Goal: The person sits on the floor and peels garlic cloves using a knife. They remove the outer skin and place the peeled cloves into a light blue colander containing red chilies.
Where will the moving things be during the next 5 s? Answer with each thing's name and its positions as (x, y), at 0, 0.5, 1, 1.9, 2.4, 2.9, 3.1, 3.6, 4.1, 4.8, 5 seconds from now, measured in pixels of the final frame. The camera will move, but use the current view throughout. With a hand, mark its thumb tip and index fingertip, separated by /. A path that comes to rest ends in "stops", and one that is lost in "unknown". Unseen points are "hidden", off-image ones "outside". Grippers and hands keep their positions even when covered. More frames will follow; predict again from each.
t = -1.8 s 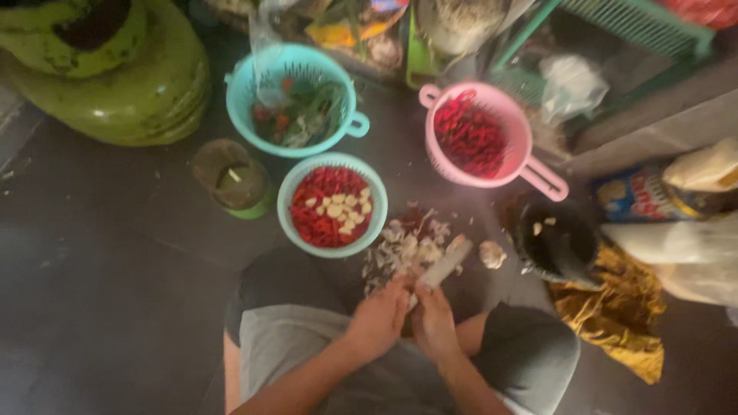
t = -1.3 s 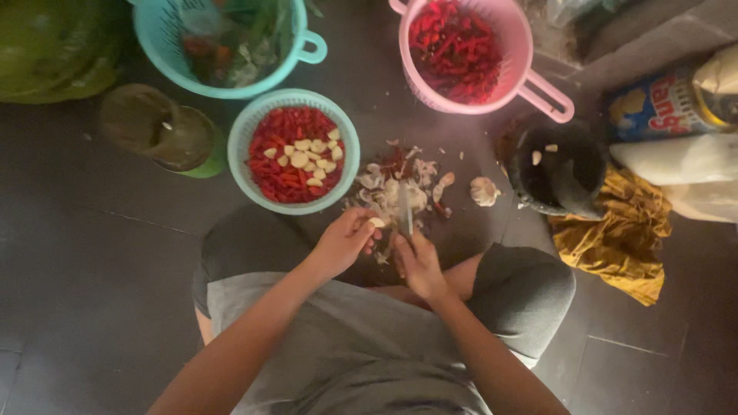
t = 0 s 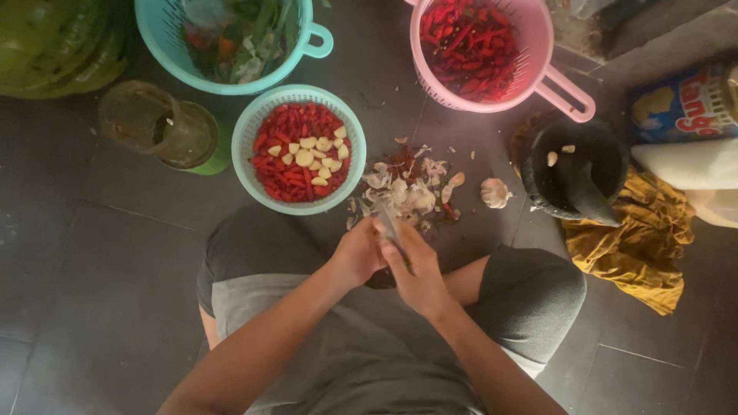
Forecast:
small kitchen knife: (391, 232) (478, 210) (419, 190) (463, 197) (456, 201) (447, 199) (433, 197) (446, 198) (451, 199) (421, 206) (424, 205)
garlic clove: (378, 226) (378, 205) (377, 180) (329, 189) (303, 193) stops
garlic clove: hidden hidden hidden hidden hidden hidden hidden (418, 215) (421, 211) (416, 197) (420, 197)
left hand: (379, 222)/(393, 226) (345, 157)/(330, 152) (363, 189)/(361, 186) (319, 164)/(327, 167) (402, 214)/(407, 196) (396, 216)/(397, 199) (408, 213)/(405, 196) (403, 207)/(402, 193) (429, 217)/(427, 205) (405, 200)/(415, 193) (409, 200)/(417, 202)
right hand: (396, 255)/(390, 239) (464, 211)/(450, 205) (400, 208)/(404, 190) (448, 212)/(439, 201) (437, 213)/(445, 202) (432, 211)/(429, 207) (417, 222)/(418, 209) (424, 214)/(423, 217) (431, 219)/(426, 205) (433, 229)/(443, 189) (437, 228)/(446, 190)

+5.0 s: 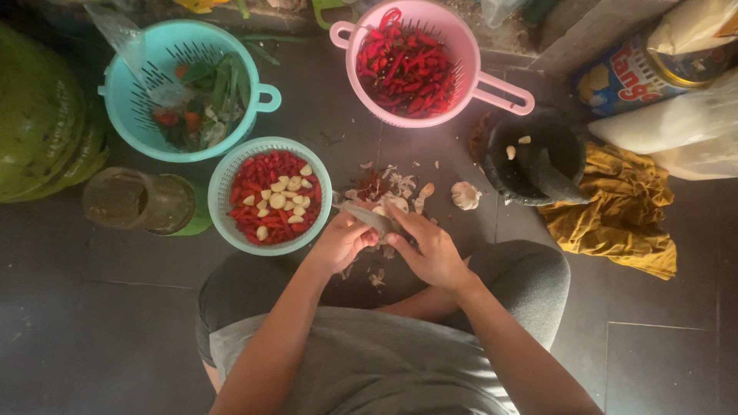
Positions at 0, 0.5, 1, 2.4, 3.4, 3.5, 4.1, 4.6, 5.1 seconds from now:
small kitchen knife: (371, 220) (380, 211) (385, 212) (365, 225) (364, 216) (371, 208) (391, 214) (408, 197) (373, 217)
right hand: (389, 239)/(388, 202) (396, 228)/(390, 206) (398, 230)/(395, 209) (382, 244)/(382, 213) (380, 239)/(384, 208) (385, 228)/(389, 203) (396, 229)/(390, 213) (410, 215)/(403, 220) (392, 235)/(392, 207)

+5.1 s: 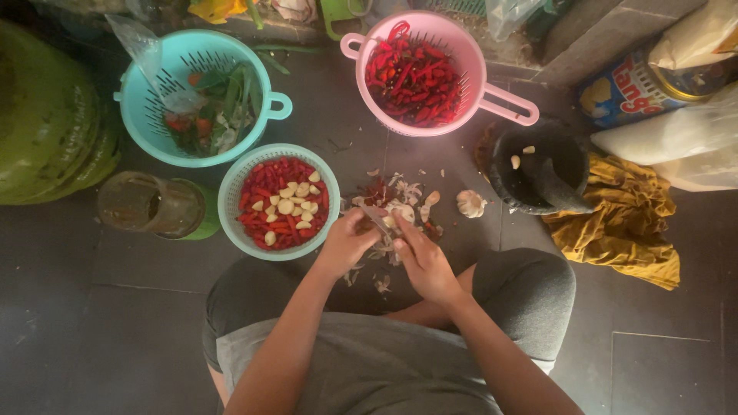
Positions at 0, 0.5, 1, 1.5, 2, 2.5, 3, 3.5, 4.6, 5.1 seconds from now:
small kitchen knife: (379, 224) (417, 216) (434, 206) (456, 215) (445, 206) (438, 206) (417, 206) (410, 210) (411, 211) (349, 176)
light blue colander of chilies and garlic: (279, 202) (279, 202) (288, 202) (306, 177) (287, 190) stops
garlic clove: (389, 221) (391, 230) (415, 235) (436, 239) (427, 231) (418, 224) (376, 224) (362, 235) (365, 239) (291, 206)
garlic clove: hidden hidden hidden hidden hidden (276, 197) (340, 220) (341, 240) hidden (359, 227)
left hand: (383, 230)/(385, 214) (390, 235)/(392, 224) (259, 206)/(227, 192) (278, 213)/(275, 203) (271, 209)/(264, 186) (274, 203)/(269, 190) (340, 224)/(346, 213) (364, 243)/(366, 229) (366, 244)/(373, 234) (359, 229)/(369, 227)
right hand: (397, 242)/(398, 214) (407, 231)/(403, 231) (421, 221)/(416, 228) (436, 217)/(428, 220) (422, 226)/(422, 220) (419, 229)/(419, 218) (387, 231)/(392, 219) (395, 223)/(398, 211) (394, 226)/(388, 236) (346, 205)/(352, 180)

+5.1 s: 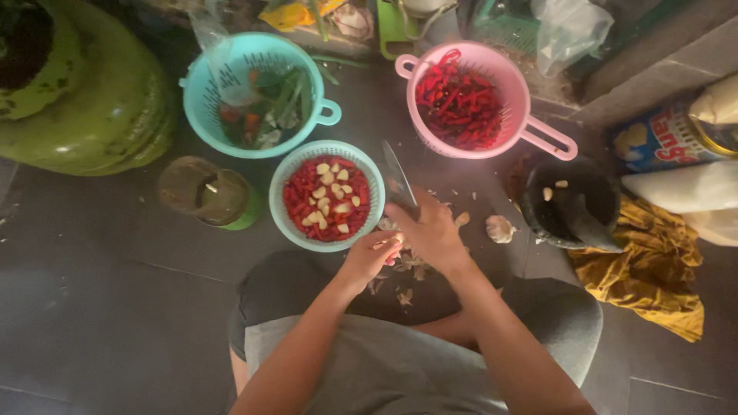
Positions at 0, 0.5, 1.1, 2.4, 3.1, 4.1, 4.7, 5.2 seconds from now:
small kitchen knife: (400, 187) (453, 227) (434, 246) (429, 238) (397, 246) (481, 227) (473, 226) (475, 224)
left hand: (397, 240)/(405, 239) (403, 253)/(403, 237) (390, 248)/(396, 232) (406, 250)/(405, 243) (404, 270)/(398, 266) (337, 196)/(341, 191) (351, 193)/(348, 183) (337, 192)/(332, 193)
right hand: (394, 214)/(400, 191) (428, 244)/(428, 244) (414, 265)/(413, 255) (414, 252)/(416, 236) (407, 262)/(404, 261) (493, 225)/(465, 221) (483, 223)/(457, 224) (482, 224)/(458, 224)

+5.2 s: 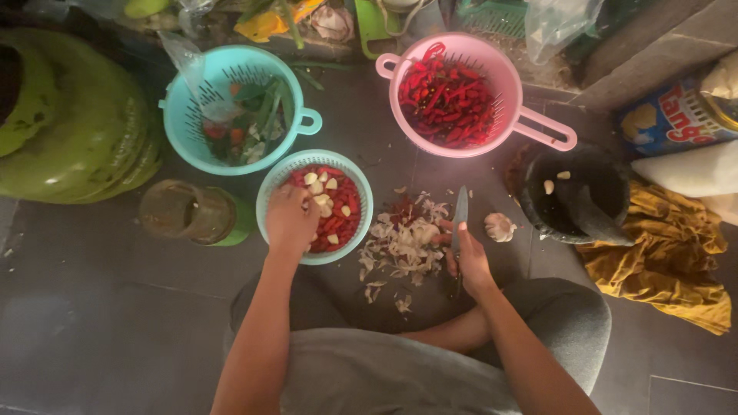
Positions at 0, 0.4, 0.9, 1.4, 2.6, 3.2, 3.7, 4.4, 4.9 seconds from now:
small kitchen knife: (459, 224) (458, 220) (459, 220) (466, 219) (458, 223) (468, 224) (469, 220) (469, 217) (467, 289)
light blue colander of chilies and garlic: (315, 206) (315, 206) (315, 206) (315, 206) (315, 206) (315, 206) (311, 201) (58, 347) (159, 294)
left hand: (311, 201)/(307, 201) (335, 238)/(333, 230) (314, 218)/(309, 222) (396, 266)/(406, 251) (314, 208)/(302, 206) (398, 271)/(396, 264) (324, 235)/(326, 231) (146, 359)/(129, 357) (188, 342)/(160, 338)
right hand: (464, 224)/(442, 224) (458, 225)/(440, 223) (456, 226)/(441, 225) (454, 228)/(445, 225) (446, 232)/(439, 229) (449, 232)/(446, 234) (450, 232)/(447, 235) (450, 228)/(460, 221) (432, 300)/(426, 293)

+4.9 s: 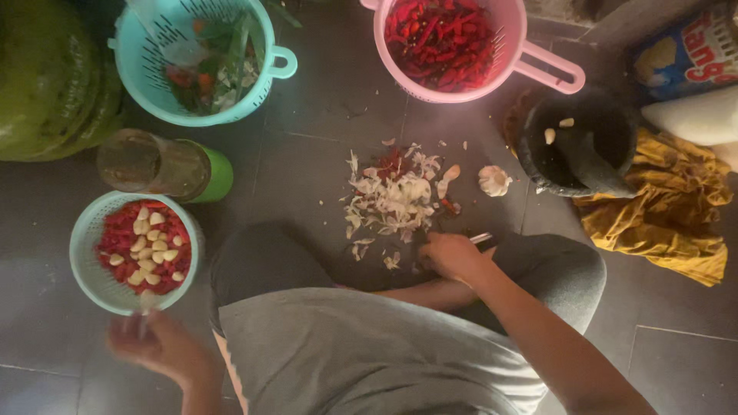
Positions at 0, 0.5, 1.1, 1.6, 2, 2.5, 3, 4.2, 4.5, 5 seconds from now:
small kitchen knife: (461, 243) (474, 168) (461, 166) (451, 165) (457, 167) (422, 197) (436, 185) (423, 191) (427, 189) (426, 195)
garlic clove: hidden hidden hidden hidden hidden (406, 221) (415, 207) (413, 220) (412, 208) (411, 219)
left hand: (174, 300)/(144, 297) (427, 250)/(380, 206) (413, 192)/(414, 173) (414, 181)/(419, 165) (418, 184)/(424, 168) (408, 228)/(412, 207) (405, 214)/(402, 192) (404, 208)/(404, 198) (414, 220)/(409, 205) (413, 227)/(411, 211)
right hand: (426, 254)/(419, 248) (468, 186)/(475, 165) (445, 186)/(448, 165) (439, 181)/(441, 175) (442, 182)/(440, 178) (410, 214)/(408, 224) (422, 202)/(412, 209) (417, 204)/(413, 216) (419, 202)/(411, 212) (415, 210)/(411, 220)

